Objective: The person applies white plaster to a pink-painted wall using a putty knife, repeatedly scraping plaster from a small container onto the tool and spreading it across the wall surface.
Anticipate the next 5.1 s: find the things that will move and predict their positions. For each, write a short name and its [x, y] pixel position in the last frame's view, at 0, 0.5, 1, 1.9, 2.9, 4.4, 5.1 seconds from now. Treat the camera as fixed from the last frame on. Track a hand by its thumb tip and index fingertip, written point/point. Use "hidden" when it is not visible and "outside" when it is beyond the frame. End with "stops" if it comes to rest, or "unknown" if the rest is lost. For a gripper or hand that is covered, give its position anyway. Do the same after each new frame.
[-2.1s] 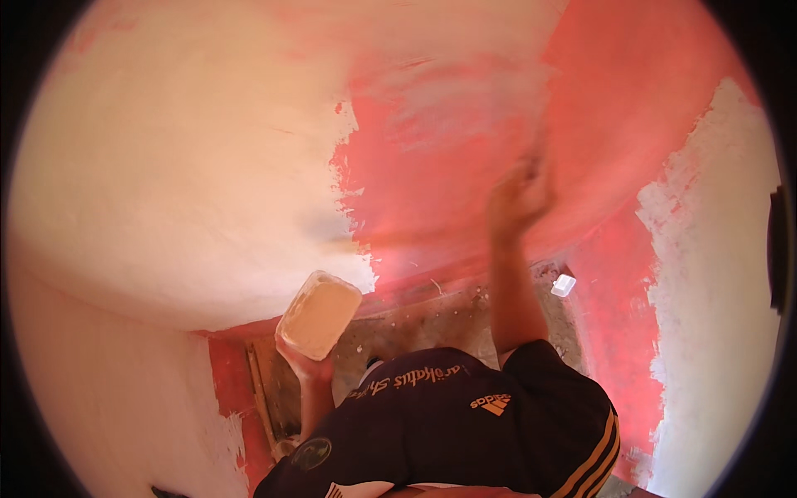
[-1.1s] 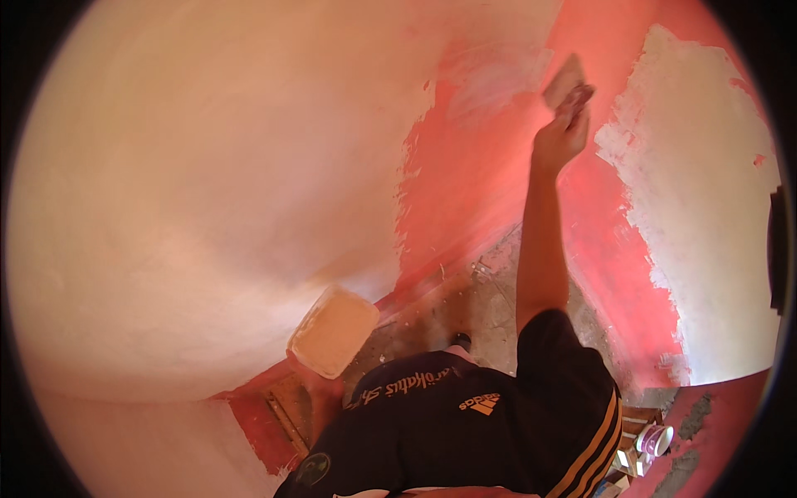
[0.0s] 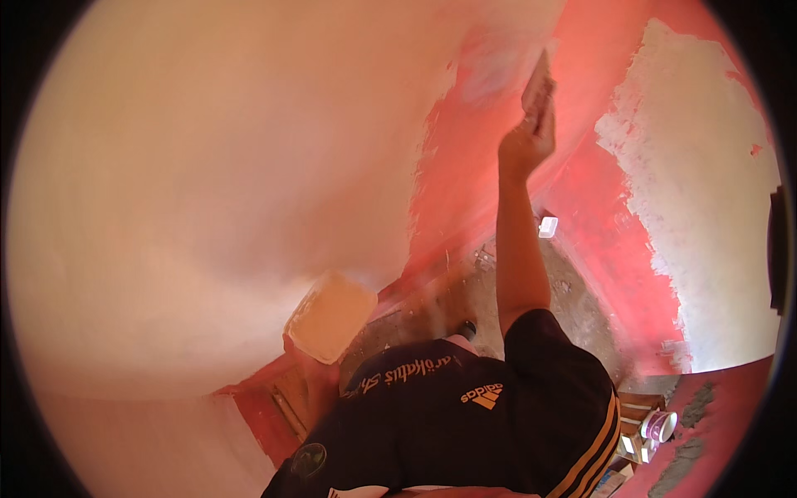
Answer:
rectangular plastic plaster container: [330, 319] [332, 318] [334, 314] [371, 357] [458, 346] [296, 415] [278, 420]
wide putty knife: [538, 85] [510, 74] [462, 67] [379, 350] [463, 370] [205, 43] [194, 170]
left hand: [318, 337]/[326, 309] [325, 336]/[327, 314] [316, 336]/[324, 311] [301, 362]/[320, 334] [382, 349]/[414, 311] [234, 410]/[266, 388] [227, 412]/[249, 394]
right hand: [515, 110]/[525, 92] [491, 112]/[493, 89] [464, 110]/[465, 85] [430, 338]/[410, 324] [488, 335]/[448, 345] [225, 152]/[212, 89] [236, 227]/[228, 173]

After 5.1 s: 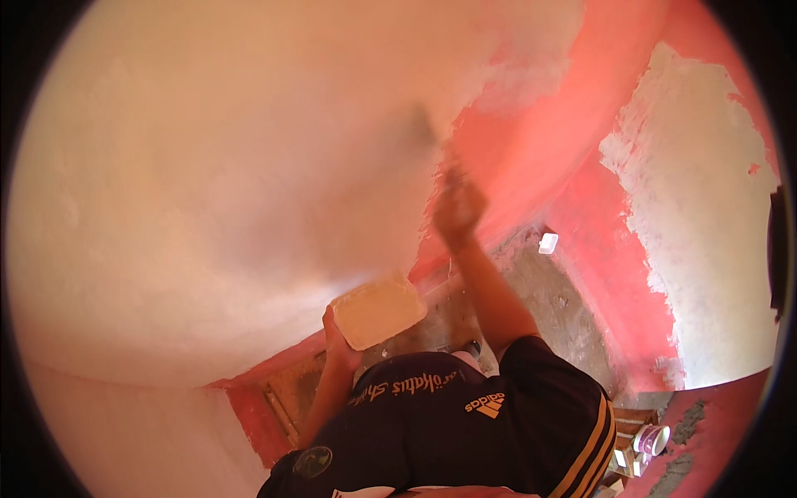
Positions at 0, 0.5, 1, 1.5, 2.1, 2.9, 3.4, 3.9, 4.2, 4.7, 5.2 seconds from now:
rectangular plastic plaster container: [377, 311] [376, 309] [390, 305] [398, 290] [408, 278] [395, 276] [389, 287] [411, 276] [405, 280] [417, 272] [491, 255]
wide putty knife: [442, 139] [488, 120] [508, 125] [518, 122] [550, 80] [431, 135] [480, 125] [503, 136] [575, 126] [513, 201] [518, 236]
left hand: [335, 303]/[358, 291] [340, 300]/[360, 292] [338, 303]/[363, 287] [352, 303]/[368, 283] [366, 291]/[381, 272] [355, 283]/[370, 269] [345, 284]/[369, 275] [365, 284]/[388, 261] [359, 278]/[383, 265] [366, 268]/[387, 257] [450, 238]/[468, 235]
right hand: [459, 165]/[457, 147] [499, 141]/[501, 119] [507, 150]/[508, 134] [524, 142]/[524, 129] [543, 97]/[545, 86] [465, 148]/[457, 132] [494, 152]/[491, 136] [506, 165]/[505, 150] [564, 141]/[567, 131] [517, 220]/[521, 205] [539, 238]/[528, 223]

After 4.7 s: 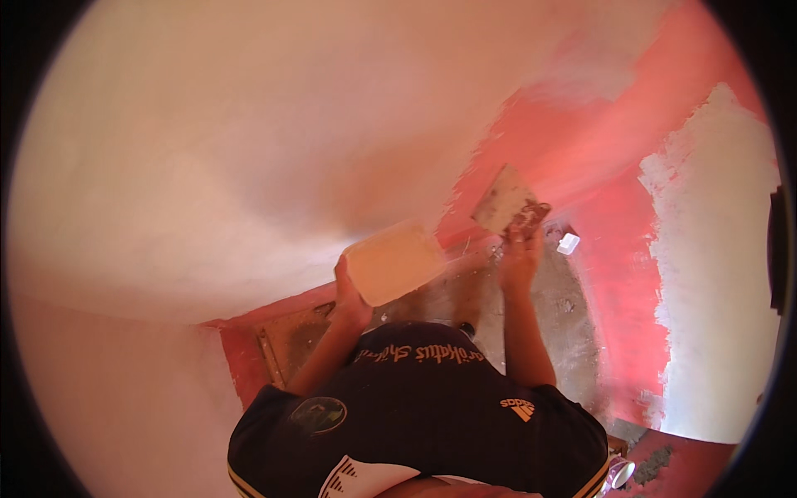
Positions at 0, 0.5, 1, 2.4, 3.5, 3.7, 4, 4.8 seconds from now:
rectangular plastic plaster container: [395, 263] [474, 259] [530, 258] [544, 260] [525, 242] [508, 236] [494, 229] [423, 253]
wide putty knife: [509, 204] [501, 249] [542, 244] [555, 242] [559, 204] [557, 199] [531, 214] [524, 121]
left hand: [342, 254]/[367, 243] [431, 235]/[454, 232] [504, 234]/[519, 231] [512, 236]/[530, 234] [496, 231]/[508, 226] [476, 223]/[496, 220] [452, 210]/[479, 211] [386, 240]/[415, 238]
right hand: [510, 226]/[518, 209] [525, 255]/[515, 237] [562, 251]/[553, 246] [569, 237]/[549, 223] [577, 202]/[566, 188] [577, 193]/[567, 180] [551, 201]/[544, 190] [519, 132]/[524, 121]

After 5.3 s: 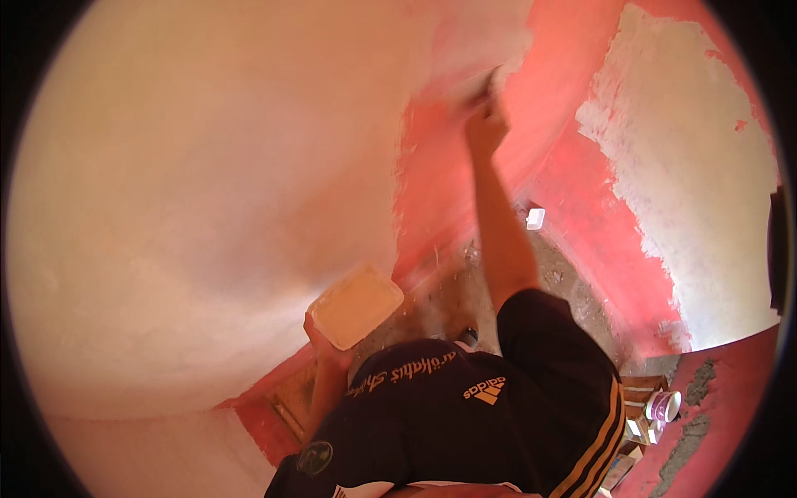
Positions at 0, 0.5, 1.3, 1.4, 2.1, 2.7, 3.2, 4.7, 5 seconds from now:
rectangular plastic plaster container: [355, 306] [355, 304] [350, 305] [351, 306] [364, 308] [369, 285] [415, 254] [340, 302] [318, 315]
wide putty knife: [493, 87] [516, 99] [498, 110] [517, 102] [516, 85] [446, 93] [483, 57] [515, 97] [453, 151]
left hand: [343, 307]/[340, 293] [329, 312]/[343, 292] [346, 311]/[341, 298] [335, 311]/[341, 296] [316, 312]/[342, 293] [322, 305]/[341, 280] [367, 275]/[383, 246] [313, 313]/[334, 296] [292, 315]/[313, 303]
right hand: [489, 103]/[491, 85] [522, 108]/[519, 103] [505, 123]/[495, 123] [517, 112]/[506, 111] [514, 103]/[507, 96] [453, 122]/[455, 100] [485, 67]/[482, 45] [511, 114]/[514, 104] [474, 168]/[465, 159]

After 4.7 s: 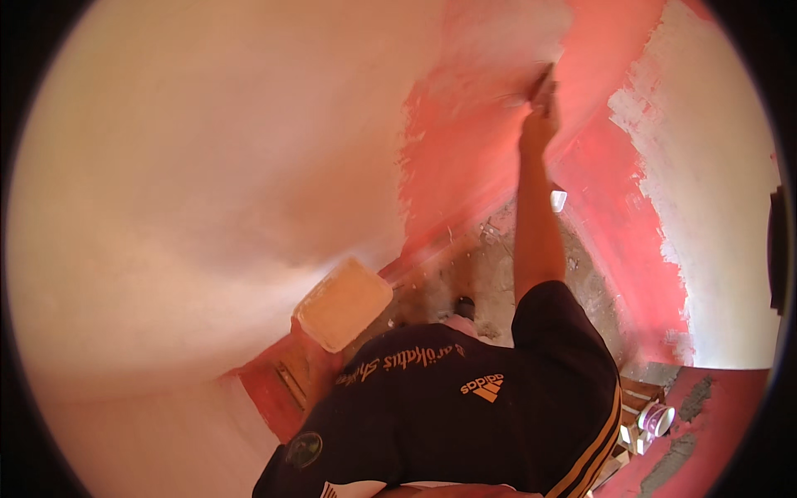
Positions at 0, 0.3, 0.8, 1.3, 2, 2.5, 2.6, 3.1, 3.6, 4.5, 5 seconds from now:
rectangular plastic plaster container: [342, 305] [321, 314] [316, 317] [317, 317] [316, 319] [318, 321] [318, 322] [326, 321] [325, 324] [326, 323] [317, 327]
wide putty knife: [544, 85] [470, 144] [451, 151] [469, 143] [352, 183] [361, 170] [450, 129] [476, 102] [412, 107] [367, 148] [425, 131]
left hand: [315, 319]/[337, 297] [295, 316]/[316, 301] [280, 319]/[304, 300] [307, 319]/[313, 310] [312, 322]/[309, 313] [315, 326]/[315, 316] [316, 327]/[316, 316] [335, 327]/[335, 315] [338, 332]/[337, 318] [326, 332]/[326, 318] [340, 333]/[335, 321]
right hand: [539, 105]/[543, 92] [493, 165]/[483, 153] [462, 177]/[456, 162] [454, 181]/[452, 162] [370, 210]/[363, 188] [382, 204]/[378, 179] [429, 170]/[435, 142] [451, 129]/[455, 106] [419, 143]/[424, 120] [394, 188]/[389, 167] [438, 164]/[436, 154]

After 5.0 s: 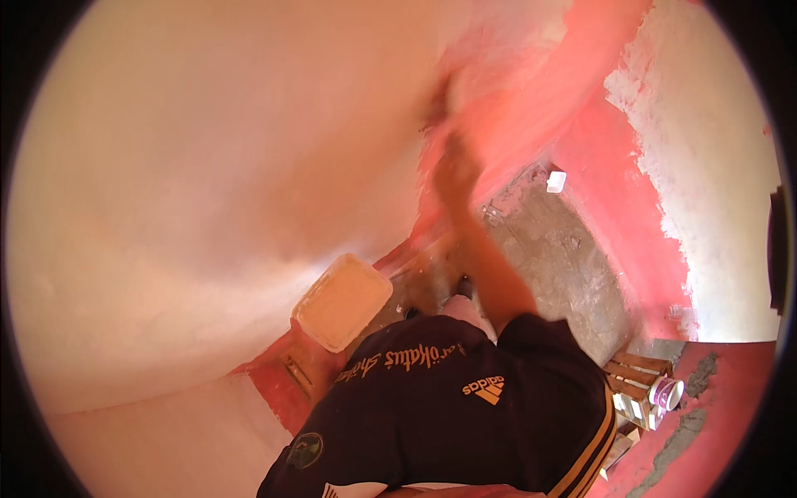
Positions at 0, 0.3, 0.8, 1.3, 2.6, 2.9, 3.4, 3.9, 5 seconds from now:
rectangular plastic plaster container: [341, 303] [341, 300] [346, 302] [382, 277] [385, 289] [358, 299] [338, 305] [329, 311] [328, 315]
wide putty knife: [455, 100] [555, 98] [505, 103] [455, 121] [546, 74] [438, 106] [422, 111] [426, 163] [487, 81]
left hand: [369, 309]/[362, 296] [336, 315]/[339, 303] [329, 300]/[341, 285] [366, 296]/[370, 276] [340, 322]/[359, 289] [325, 312]/[339, 293] [318, 311]/[329, 297] [315, 320]/[322, 309] [315, 320]/[318, 309]
right hand: [468, 132]/[464, 124] [548, 105]/[535, 102] [522, 136]/[519, 120] [491, 147]/[485, 129] [529, 94]/[527, 67] [475, 144]/[462, 124] [446, 154]/[433, 136] [450, 178]/[434, 159] [487, 118]/[486, 105]

